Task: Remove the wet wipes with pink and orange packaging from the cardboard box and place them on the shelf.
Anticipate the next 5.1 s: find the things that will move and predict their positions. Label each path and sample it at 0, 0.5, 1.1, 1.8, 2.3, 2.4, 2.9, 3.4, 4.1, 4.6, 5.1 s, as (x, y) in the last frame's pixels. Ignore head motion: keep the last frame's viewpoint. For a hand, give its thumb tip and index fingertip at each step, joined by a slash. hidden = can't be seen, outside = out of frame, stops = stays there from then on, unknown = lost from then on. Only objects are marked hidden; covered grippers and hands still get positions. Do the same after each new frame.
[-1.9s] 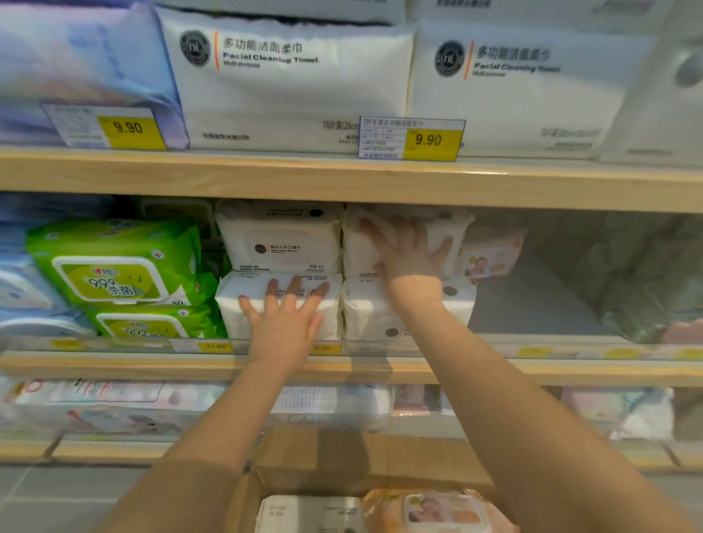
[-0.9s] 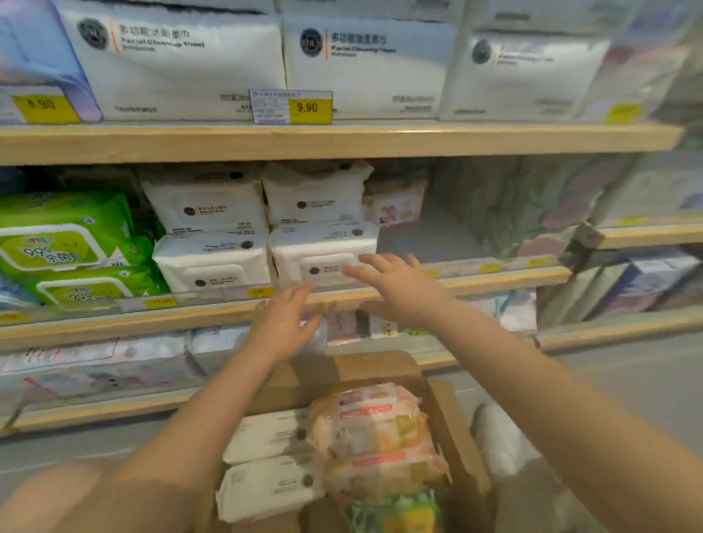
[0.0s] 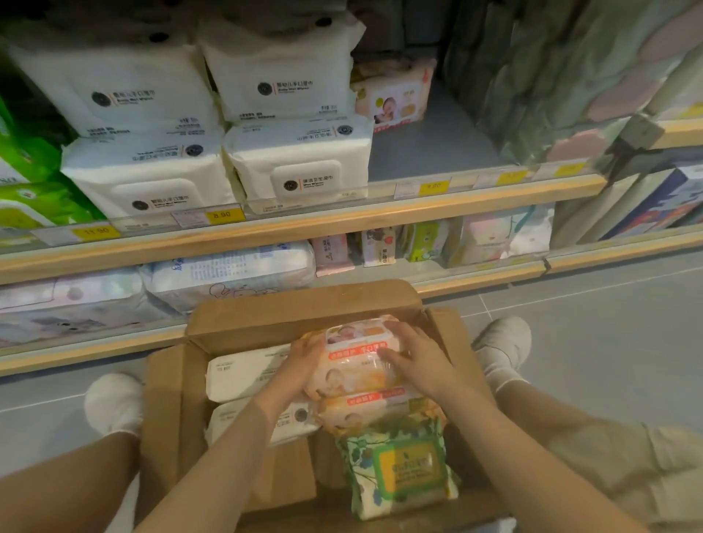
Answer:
pink and orange wet wipes pack: (354, 357) (346, 339) (377, 359) (483, 367) (478, 366) (479, 366) (494, 278) (440, 107) (407, 121) (421, 100) (421, 100)
pink and orange wet wipes pack: (371, 407) (371, 407) (371, 407) (384, 389) (381, 389) (384, 390) (342, 297) (302, 147) (303, 148) (312, 161) (433, 212)
left hand: (324, 334)/(313, 335) (340, 355)/(296, 320) (358, 418)/(325, 279) (402, 427)/(380, 361) (417, 428)/(381, 359) (416, 431)/(382, 364) (382, 341)/(357, 260) (331, 188)/(319, 109) (326, 184)/(316, 108) (344, 200)/(328, 126) (433, 225)/(395, 120)
right hand: (380, 348)/(385, 320) (385, 368)/(394, 334) (371, 414)/(358, 332) (481, 393)/(490, 338) (473, 389)/(483, 338) (473, 387)/(484, 339) (485, 307)/(499, 241) (431, 134)/(441, 63) (391, 142)/(389, 95) (399, 108)/(394, 126) (452, 218)/(470, 165)

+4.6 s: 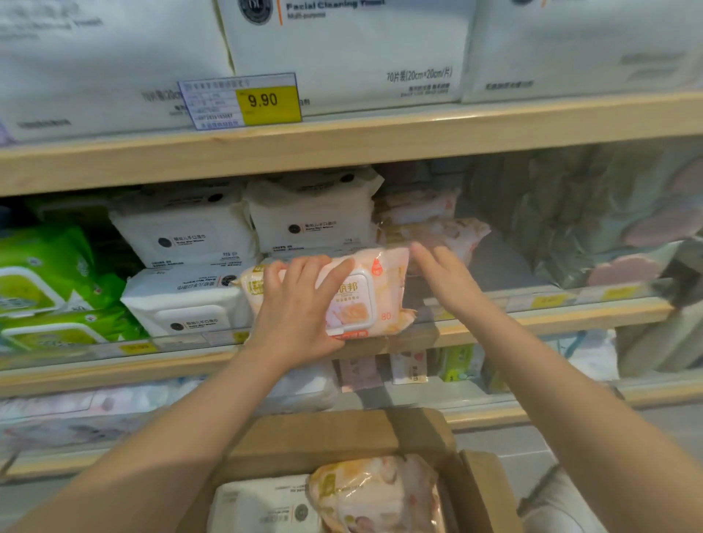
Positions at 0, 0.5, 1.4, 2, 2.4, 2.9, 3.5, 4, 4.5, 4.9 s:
pink and orange wet wipes pack: (327, 295) (441, 363) (495, 285) (441, 276) stops
left hand: (356, 333)/(344, 264) (439, 382)/(398, 269) (415, 270)/(399, 236) (381, 290)/(372, 263) (463, 248)/(453, 229) (451, 247)/(437, 226) (414, 313)/(401, 294) outside outside outside
right hand: (414, 244)/(413, 256) (466, 369)/(482, 311) (505, 307)/(487, 236) (432, 276)/(422, 235) (473, 246)/(506, 219) (464, 251)/(462, 229) (462, 301)/(475, 260) outside/(420, 529) outside outside

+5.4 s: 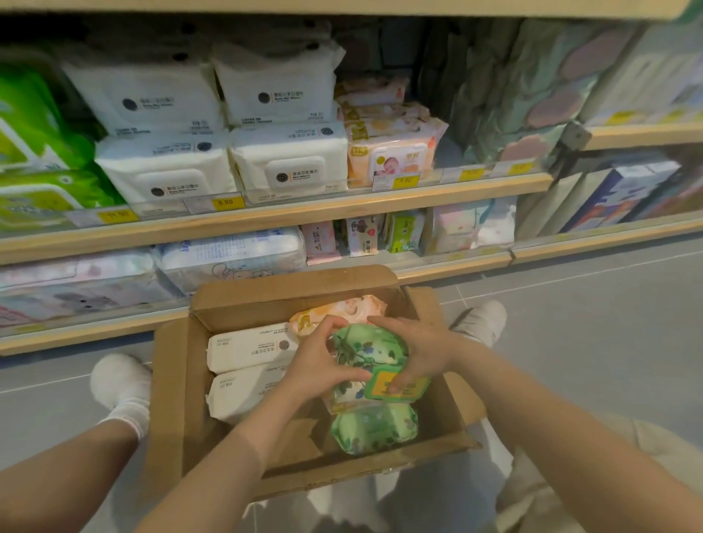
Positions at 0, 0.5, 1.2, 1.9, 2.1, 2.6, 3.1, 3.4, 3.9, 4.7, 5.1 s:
pink and orange wet wipes pack: (367, 370) (371, 371) (375, 379) (284, 356) (266, 360) (270, 351) (357, 154) (419, 71) (412, 88) (401, 83) (400, 89)
green leaf-patterned wet wipes pack: (376, 363) (439, 319) (447, 324) (406, 319) (398, 319) (403, 310) (495, 195) (505, 146) (492, 174) (486, 170) (506, 144)
left hand: (371, 375)/(350, 330) (369, 397)/(362, 338) (370, 416)/(376, 365) (286, 379)/(295, 340) (246, 409)/(276, 351) (255, 394)/(296, 333) (359, 194)/(388, 127) (408, 99)/(443, 42) (414, 113)/(441, 55) (404, 114)/(429, 62) (444, 154)/(459, 126)
right hand: (389, 392)/(370, 315) (437, 345)/(440, 284) (446, 345)/(457, 299) (403, 343)/(416, 286) (394, 341)/(405, 286) (402, 334)/(408, 275) (490, 229)/(505, 159) (495, 183)/(515, 118) (481, 203)/(498, 153) (482, 201)/(491, 145) (500, 177)/(518, 118)

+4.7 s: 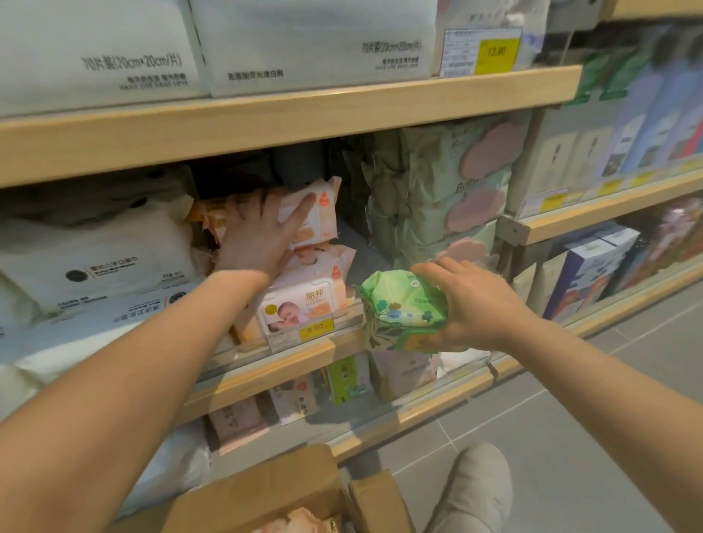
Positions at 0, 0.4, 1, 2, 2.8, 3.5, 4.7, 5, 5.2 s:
green leaf-patterned wet wipes pack: (404, 311) (419, 276) (371, 239) (376, 250) (366, 265) (370, 265) (378, 263) stops
left hand: (294, 247)/(306, 188) (353, 287)/(366, 249) (325, 304)/(329, 278) (329, 302)/(339, 257) (333, 295)/(322, 253) (331, 287)/(312, 263) (276, 264)/(229, 208) (269, 248)/(223, 198) (271, 252)/(220, 198)
right hand: (417, 346)/(409, 268) (429, 313)/(429, 233) (382, 266)/(385, 196) (393, 282)/(375, 214) (354, 281)/(334, 232) (335, 259)/(348, 218) (284, 205)/(318, 191) (285, 206)/(315, 202) (282, 214)/(310, 202)

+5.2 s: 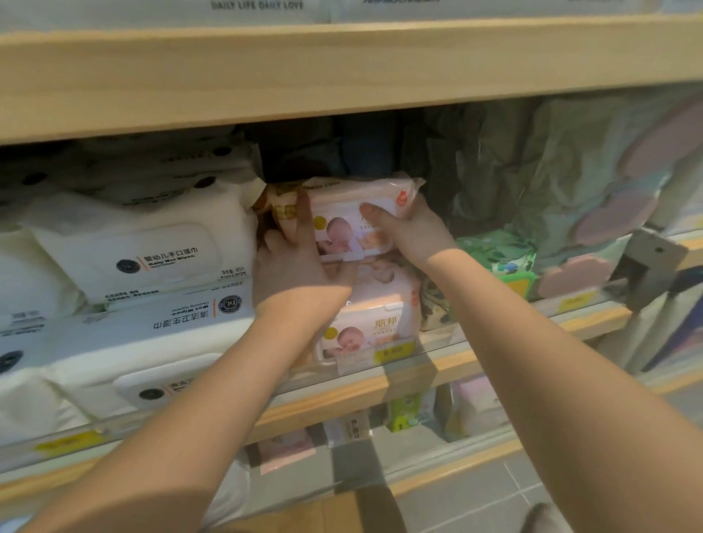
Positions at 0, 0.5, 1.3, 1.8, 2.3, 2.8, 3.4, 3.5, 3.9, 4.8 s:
pink and orange wet wipes pack: hidden hidden outside outside outside outside outside outside outside (319, 245)
green leaf-patterned wet wipes pack: hidden hidden outside outside outside outside outside outside outside (197, 525)
left hand: (349, 253)/(295, 184) (348, 264)/(302, 195) outside outside outside outside outside outside outside outside/(203, 472)
right hand: (364, 208)/(392, 196) (362, 236)/(395, 205) outside/(349, 496) outside outside outside outside outside outside/(557, 500) (345, 273)/(345, 220)

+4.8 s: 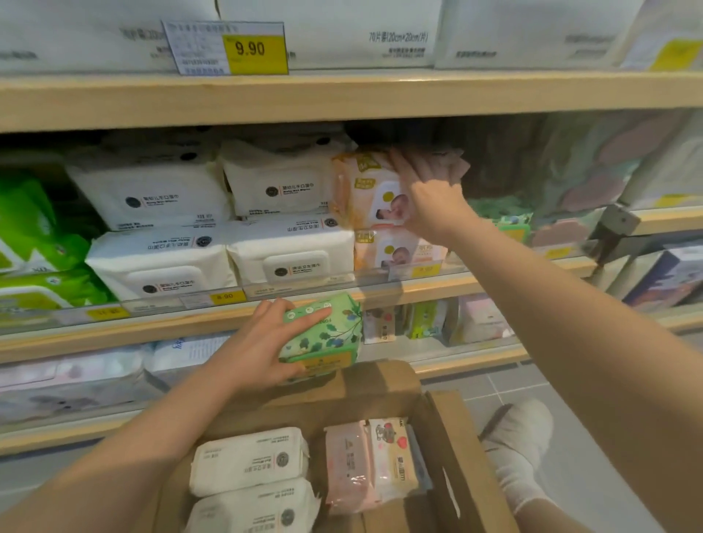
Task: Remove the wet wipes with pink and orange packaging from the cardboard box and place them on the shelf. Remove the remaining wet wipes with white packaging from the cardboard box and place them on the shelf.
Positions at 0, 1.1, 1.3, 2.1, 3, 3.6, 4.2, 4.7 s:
pink and orange wet wipes pack: (395, 189) (419, 188) (419, 188) (400, 186) (408, 181) (401, 195) hidden hidden
green leaf-patterned wet wipes pack: (319, 334) (498, 344) (506, 328) (500, 194) (515, 185) (498, 195) hidden hidden
left hand: (313, 363)/(329, 302) (507, 380)/(464, 304) (527, 365)/(478, 287) (418, 201)/(396, 204) (430, 215)/(403, 161) (195, 519)/(188, 472) outside/(162, 497) outside/(163, 495)
right hand: (406, 210)/(409, 175) (530, 377)/(517, 291) (508, 383)/(505, 265) (515, 206)/(499, 152) (473, 216)/(496, 155) (331, 466)/(330, 411) outside/(253, 502) outside/(233, 510)

